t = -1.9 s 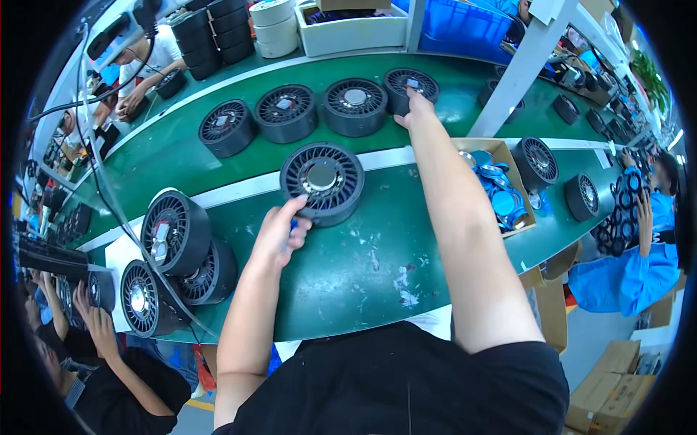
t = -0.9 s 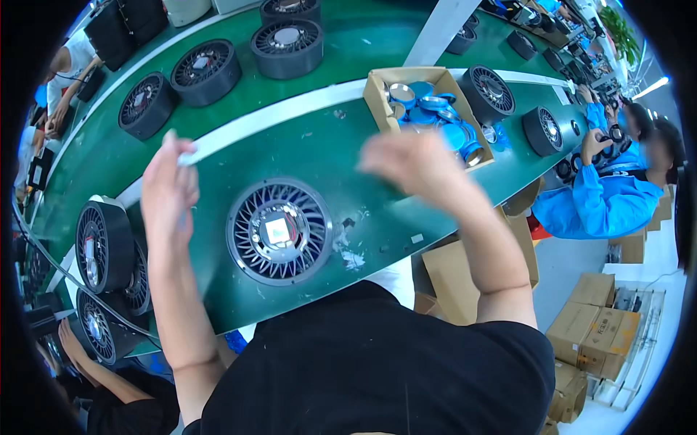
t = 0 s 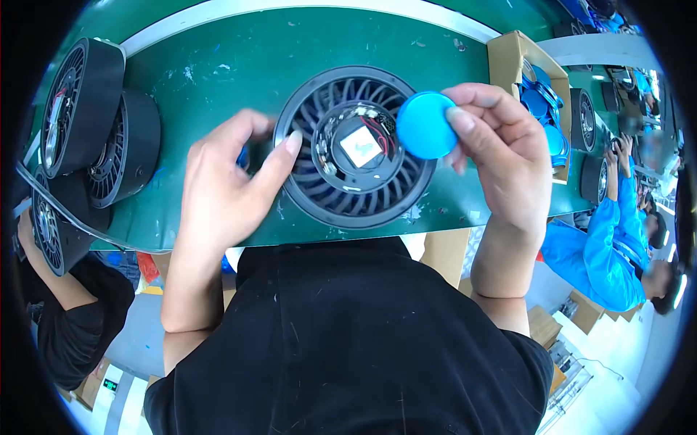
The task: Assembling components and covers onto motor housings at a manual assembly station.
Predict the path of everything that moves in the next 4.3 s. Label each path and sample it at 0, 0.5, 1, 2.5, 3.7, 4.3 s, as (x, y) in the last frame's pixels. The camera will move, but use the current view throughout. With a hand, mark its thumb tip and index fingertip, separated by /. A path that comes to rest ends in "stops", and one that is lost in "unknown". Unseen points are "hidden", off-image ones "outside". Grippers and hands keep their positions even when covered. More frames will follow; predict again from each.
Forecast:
black round motor housing: (355, 147) (353, 148) (358, 148) (359, 148) (355, 141) outside
round metal cap with blue film: (427, 125) (370, 147) (371, 148) (365, 143) (356, 139) outside
crumpled blue film scraps: (243, 158) (263, 177) (271, 177) (310, 78) (268, 148) (212, 24)
left hand: (298, 148)/(277, 124) (320, 172)/(285, 122) (315, 180)/(287, 121) (357, 161)/(362, 138) (307, 145)/(286, 131) outside/(217, 1)
right hand: (462, 117)/(451, 96) (395, 141)/(394, 118) (377, 173)/(373, 139) (386, 159)/(388, 142) (349, 179)/(352, 134) outside

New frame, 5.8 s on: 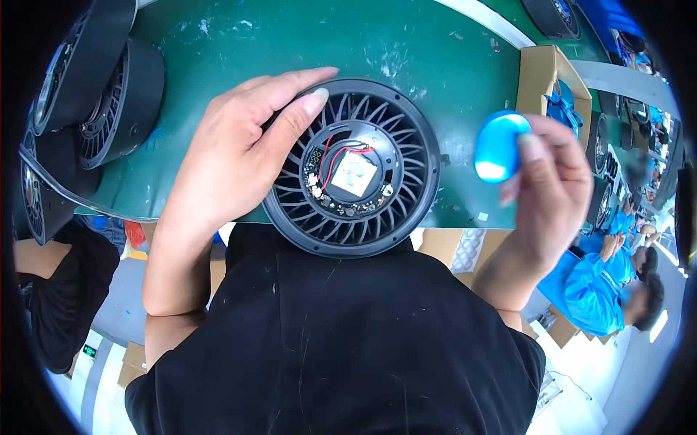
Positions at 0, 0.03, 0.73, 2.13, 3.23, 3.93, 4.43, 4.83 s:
black round motor housing: (351, 167) (343, 170) (292, 175) (324, 188) (327, 197) (331, 178) (334, 176) (332, 169)
round metal cap with blue film: (501, 147) (470, 155) (358, 175) (370, 161) (360, 173) stops
left hand: (315, 101)/(326, 79) (310, 103)/(320, 80) (332, 95)/(345, 72) (356, 141)/(363, 117) (340, 167)/(324, 152) (304, 115)/(268, 139) (304, 122)/(261, 145) (303, 126)/(259, 144)
right hand: (533, 135)/(531, 110) (492, 142)/(490, 112) (358, 213)/(350, 176) (401, 204)/(374, 189) (370, 205)/(369, 186) (376, 201)/(350, 184) (371, 201)/(369, 167) (370, 205)/(368, 169)

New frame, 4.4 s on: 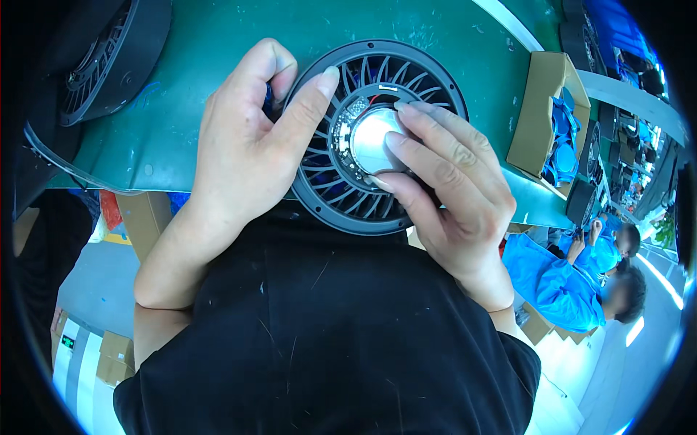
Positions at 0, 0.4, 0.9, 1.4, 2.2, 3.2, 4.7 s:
black round motor housing: (374, 137) (372, 134) (377, 131) (374, 110) (347, 89) hidden hidden
round metal cap with blue film: (380, 141) (383, 138) (386, 147) (380, 143) (365, 88) hidden hidden
crumpled blue film scraps: (269, 96) hidden hidden hidden hidden outside hidden
left hand: (331, 81)/(276, 102) (329, 86)/(275, 100) (320, 103)/(276, 122) (316, 105)/(272, 114) (291, 44)/(282, 71) outside (153, 212)/(145, 206)
right hand: (392, 176)/(399, 137) (390, 180)/(397, 139) (379, 188)/(417, 121) (380, 191)/(402, 111) outside (546, 103)/(548, 91) (565, 142)/(580, 131)

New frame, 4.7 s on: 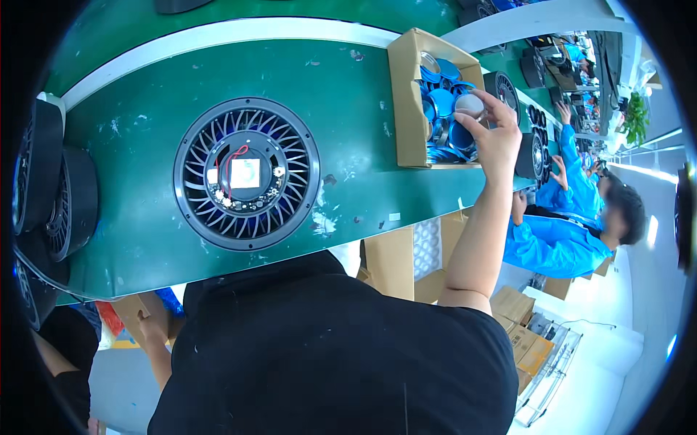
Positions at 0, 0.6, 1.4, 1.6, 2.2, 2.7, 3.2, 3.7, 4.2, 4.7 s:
round metal cap with blue film: (469, 107) (451, 87) (270, 160) (269, 170) (278, 169) (285, 168) (286, 170) (287, 161) (288, 160) (278, 164)
left hand: (150, 311)/(142, 307) (212, 163)/(205, 105) (250, 151)/(265, 93) (250, 144)/(265, 97) (243, 146)/(258, 109) (242, 148)/(261, 105) (251, 155)/(272, 99) (264, 156)/(265, 111) (266, 155)/(277, 141) (250, 168)/(265, 146)
right hand: (467, 114)/(477, 95) (458, 96)/(465, 78) (281, 170)/(275, 157) (283, 189)/(272, 177) (284, 198)/(266, 182) (284, 192)/(263, 154) (284, 197)/(267, 156) (293, 190)/(274, 169) (293, 197)/(275, 186) (284, 159)/(270, 154)

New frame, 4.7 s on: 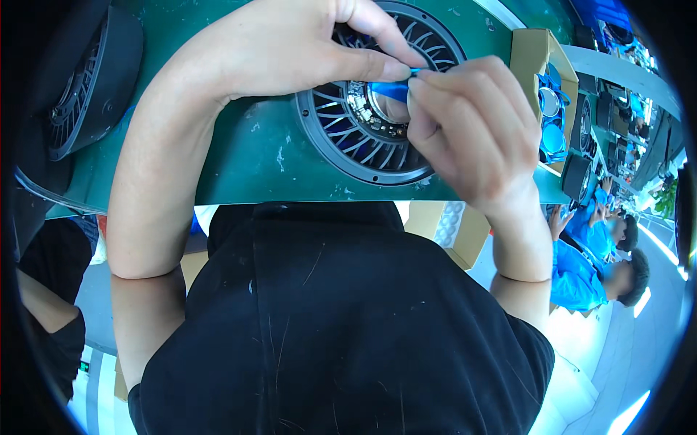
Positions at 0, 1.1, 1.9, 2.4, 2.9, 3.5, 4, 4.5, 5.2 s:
black round motor housing: (381, 94) (405, 89) (344, 6) hidden hidden hidden hidden hidden hidden
black round motor housing: hidden hidden hidden hidden hidden (352, 35) (358, 107) stops
round metal cap with blue film: (394, 96) (390, 99) outside hidden hidden hidden hidden hidden hidden
round metal cap with blue film: hidden hidden hidden hidden (557, 127) (498, 74) (373, 99) (366, 108) (364, 104)
crumpled blue film scraps: (392, 89) outside hidden hidden hidden (231, 107) (237, 125) (242, 142) hidden
left hand: (412, 87)/(434, 72) outside outside/(268, 7) unknown
right hand: (425, 94)/(423, 81) (395, 135)/(394, 106) (528, 71)/(562, 58) (540, 110)/(544, 102) (563, 140)/(564, 128) (514, 99)/(519, 70) (401, 134)/(397, 106) (380, 149)/(372, 121) (390, 134)/(373, 111)

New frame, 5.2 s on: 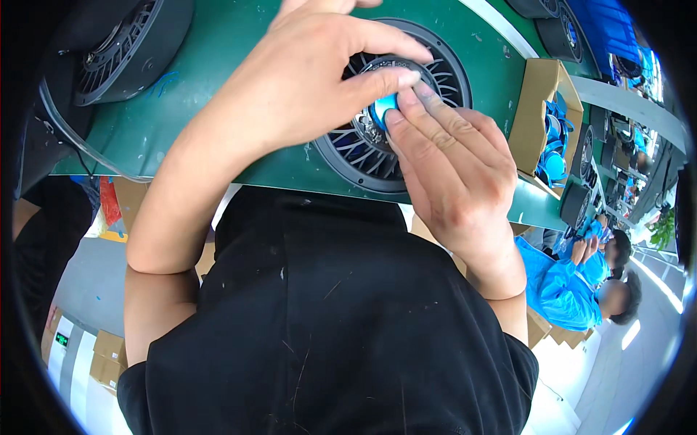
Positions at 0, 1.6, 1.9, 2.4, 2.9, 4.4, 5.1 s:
black round motor housing: (390, 107) (430, 107) (459, 105) (425, 100) (425, 103) outside outside
round metal cap with blue film: (392, 107) (373, 109) (351, 113) (353, 118) (347, 97) outside outside
crumpled blue film scraps: hidden (381, 40) (413, 98) (287, 47) (272, 151) hidden (265, 62)
left hand: (408, 64)/(418, 47) (382, 134)/(396, 109) (410, 87)/(414, 75) outside (293, 104)/(273, 65) unknown
right hand: (411, 137)/(400, 113) (416, 146)/(440, 96) (408, 151)/(440, 100) (385, 167)/(392, 124) (379, 154)/(389, 107) (546, 183)/(560, 175) (535, 189)/(557, 184)

